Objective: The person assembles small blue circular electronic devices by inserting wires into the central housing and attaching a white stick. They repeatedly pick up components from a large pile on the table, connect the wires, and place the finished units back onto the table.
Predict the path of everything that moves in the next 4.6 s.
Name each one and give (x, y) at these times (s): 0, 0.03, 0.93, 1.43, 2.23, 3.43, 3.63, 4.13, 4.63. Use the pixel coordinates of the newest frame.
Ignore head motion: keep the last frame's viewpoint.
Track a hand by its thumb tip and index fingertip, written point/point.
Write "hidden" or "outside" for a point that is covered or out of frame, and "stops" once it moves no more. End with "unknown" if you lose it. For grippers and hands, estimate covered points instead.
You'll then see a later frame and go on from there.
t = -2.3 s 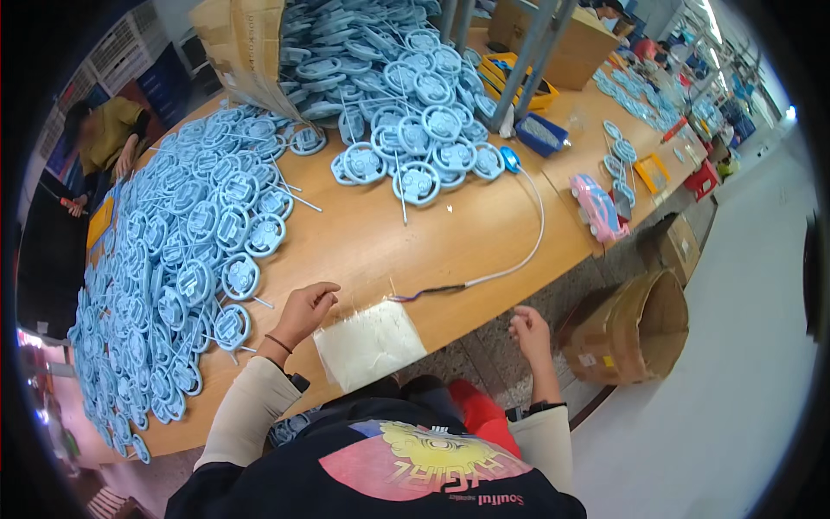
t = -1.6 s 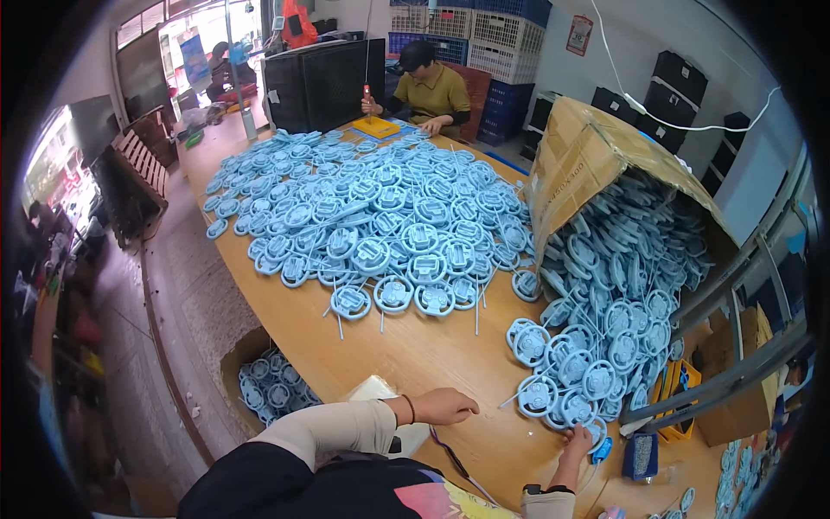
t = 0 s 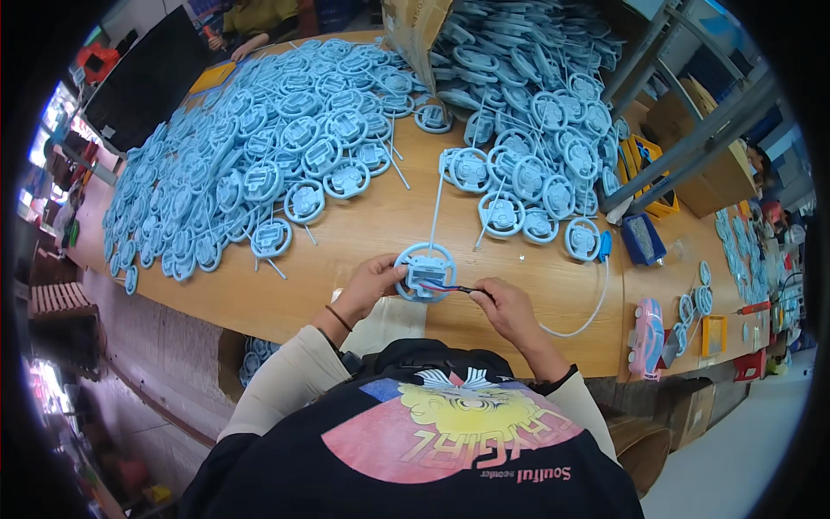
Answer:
white test cable with blue plug: (571, 333) (572, 335) (584, 333) (577, 340) (594, 325) (594, 325) (594, 325) (581, 318) (589, 322)
blue steering-wheel remote: (425, 272) (428, 273) (420, 267) (341, 191) hidden hidden hidden hidden hidden
blue steering-wheel remote: (501, 213) (501, 213) (501, 213) (501, 213) (494, 210) (448, 254) (418, 266) (409, 247) (432, 260)
left hand: (404, 266)/(412, 262) (406, 266)/(414, 262) (394, 248)/(417, 255) (320, 182)/(336, 180) (464, 244)/(465, 215) (450, 260)/(454, 233) (412, 260)/(408, 245) (386, 246)/(392, 239) (402, 254)/(414, 253)
right hand: (477, 294)/(479, 292) (477, 295)/(478, 293) (467, 293)/(470, 289) (479, 302)/(482, 301) (496, 238)/(494, 233) (456, 257)/(454, 247) (463, 281)/(468, 267) (475, 277)/(473, 269) (470, 280)/(470, 276)

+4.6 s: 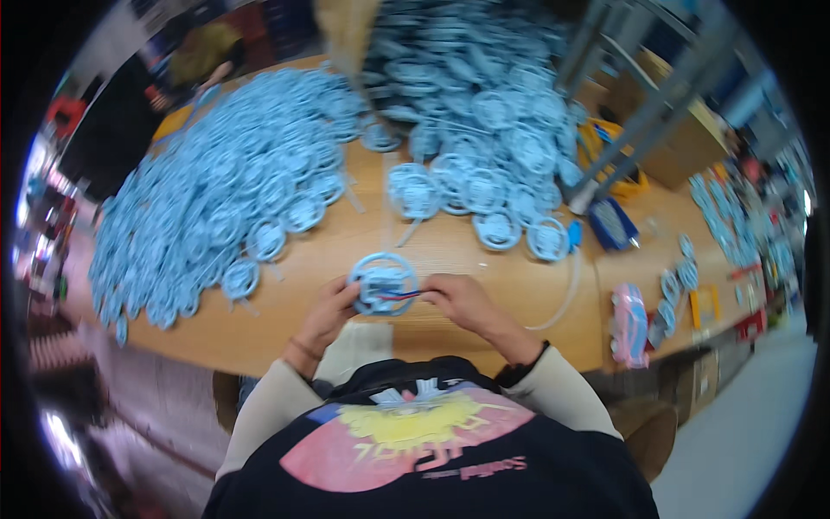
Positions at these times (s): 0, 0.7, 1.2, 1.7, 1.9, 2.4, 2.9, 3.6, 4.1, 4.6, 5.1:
blue steering-wheel remote: (547, 239) (547, 239) (547, 233) (448, 253) (394, 270) (385, 290) (382, 292) (310, 264) (325, 251) (340, 237) (357, 222)
blue steering-wheel remote: (497, 228) (497, 228) (497, 228) (497, 228) (497, 228) (497, 228) (497, 228) (497, 228) (490, 228) (398, 303) (369, 301)
left hand: (356, 282)/(369, 279) (349, 272)/(368, 272) (246, 212)/(266, 215) (425, 266)/(433, 261) (371, 269)/(381, 265) (365, 287)/(373, 285) (361, 286)/(374, 286) (297, 255)/(300, 252) (328, 240)/(340, 239) (382, 294)/(373, 280) (355, 296)/(360, 293)
right hand: (424, 298)/(425, 294) (414, 299)/(416, 294) (523, 246)/(536, 226) (470, 262)/(460, 254) (435, 319)/(435, 305) (430, 305)/(433, 304) (415, 307)/(419, 304) (424, 315)/(424, 310) (492, 237)/(496, 242) (430, 318)/(432, 306) (456, 317)/(457, 308)

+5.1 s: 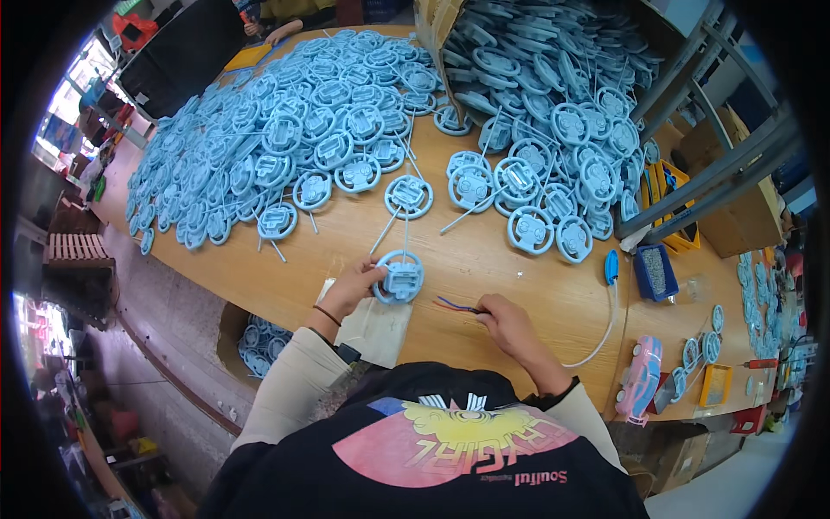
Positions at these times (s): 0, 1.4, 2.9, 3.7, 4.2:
white test cable with blue plug: (578, 363) (539, 357) (547, 351) stops
blue steering-wheel remote: (398, 276) (387, 262) hidden hidden hidden
blue steering-wheel remote: (530, 230) (530, 230) (447, 226) (412, 275) (406, 269)
left hand: (386, 268)/(392, 267) (371, 246)/(384, 250) (425, 236)/(438, 230) (395, 268)/(407, 267) (382, 248)/(406, 255)
right hand: (479, 318)/(483, 310) (442, 312)/(447, 307) (461, 265)/(460, 255) (455, 302)/(459, 299) (442, 293)/(448, 290)

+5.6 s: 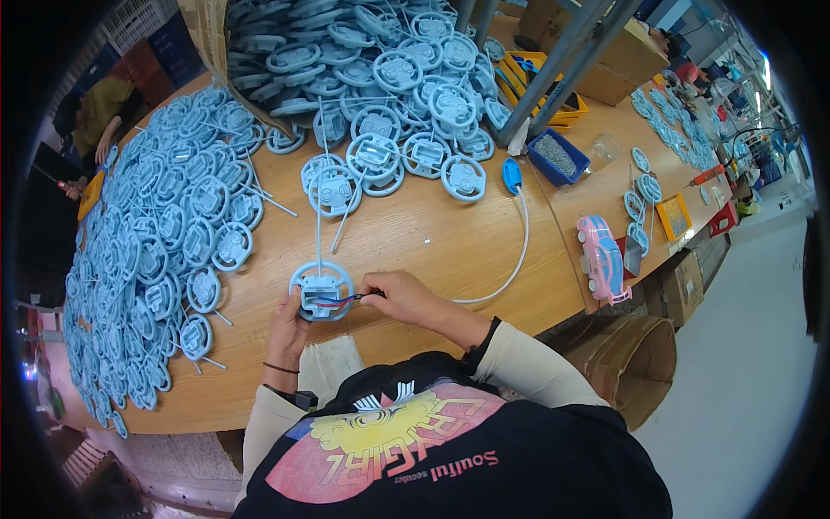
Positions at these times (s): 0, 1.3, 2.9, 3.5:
white test cable with blue plug: (493, 295) (492, 307) (518, 282) (504, 292)
blue steering-wheel remote: (463, 178) (464, 175) (332, 297) (330, 299)
left hand: (295, 288)/(304, 279) (186, 249)/(187, 238) (314, 295)/(321, 280) (301, 297)/(321, 293)
right hand: (366, 300)/(368, 293) (466, 195)/(469, 173) (393, 291)/(395, 286) (378, 299)/(383, 293)

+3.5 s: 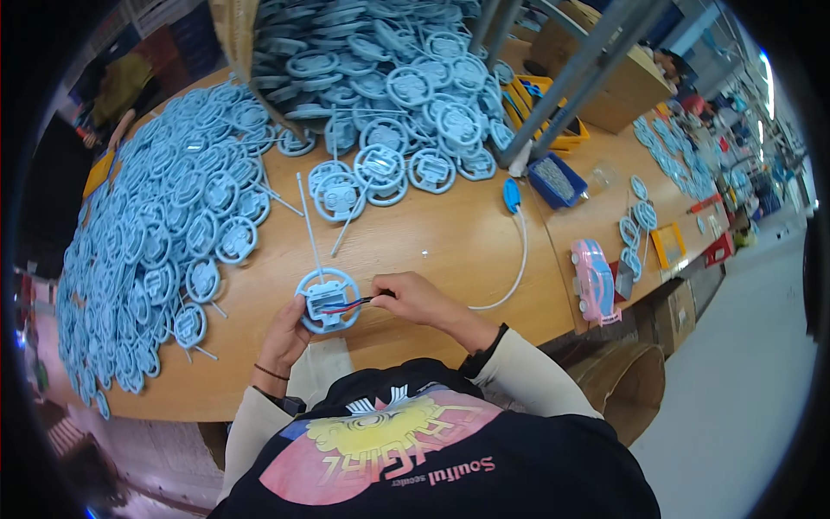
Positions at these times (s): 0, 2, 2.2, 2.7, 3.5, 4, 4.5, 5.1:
white test cable with blue plug: (495, 305) (530, 293) (530, 293) (530, 293) (530, 293) (541, 276) (511, 276) (540, 243)
left hand: (298, 296)/(317, 295) (146, 253)/(135, 242) (283, 273)/(271, 245) (347, 314)/(329, 274) (417, 347)/(418, 303) (450, 311)/(445, 269) (480, 326)/(482, 286) (508, 263)/(505, 233)
right hand: (373, 303)/(378, 299) (397, 252)/(398, 225) (389, 243)/(391, 215) (382, 309)/(373, 276) (534, 310)/(544, 297) (540, 290)/(549, 274) (484, 306)/(493, 277) (516, 274)/(517, 243)

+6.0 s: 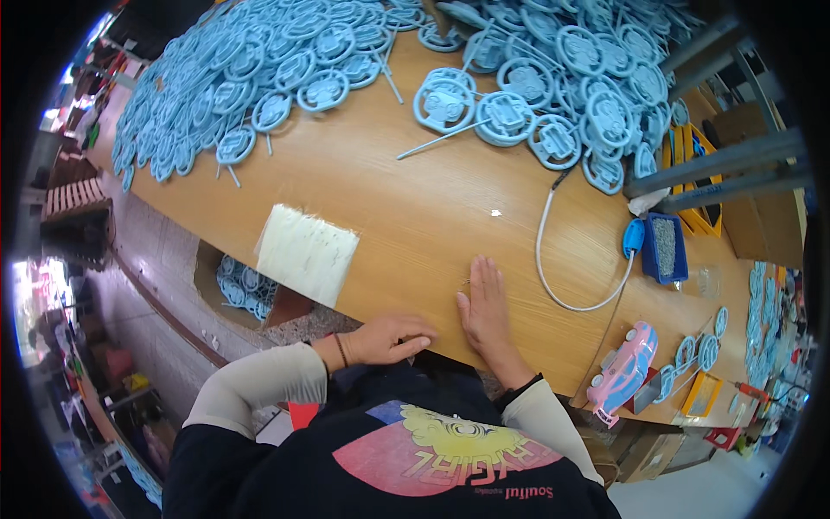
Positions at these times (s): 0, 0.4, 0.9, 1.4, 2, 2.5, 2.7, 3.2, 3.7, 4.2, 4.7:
white test cable with blue plug: (571, 308) (571, 308) (571, 308) (571, 308) (571, 308) (571, 308) (571, 308) (565, 305) (555, 297) (539, 295) (523, 342)
left hand: (424, 346)/(435, 334) (410, 313)/(441, 326) (419, 327)/(439, 333) (412, 322)/(414, 337) (705, 247)/(684, 253) (561, 196)/(551, 180) (520, 205)/(512, 193) (474, 211)/(474, 206) (565, 237)/(571, 228) (534, 215)/(538, 199) (502, 243)/(498, 236)
right hand: (462, 296)/(477, 262) (425, 321)/(422, 287) (405, 376)/(388, 357) (494, 330)/(491, 314) (540, 405)/(546, 393) (586, 320)/(593, 309) (603, 283)/(608, 273) (528, 262)/(530, 253) (609, 273)/(596, 268) (615, 285)/(612, 282) (597, 304)/(599, 301)

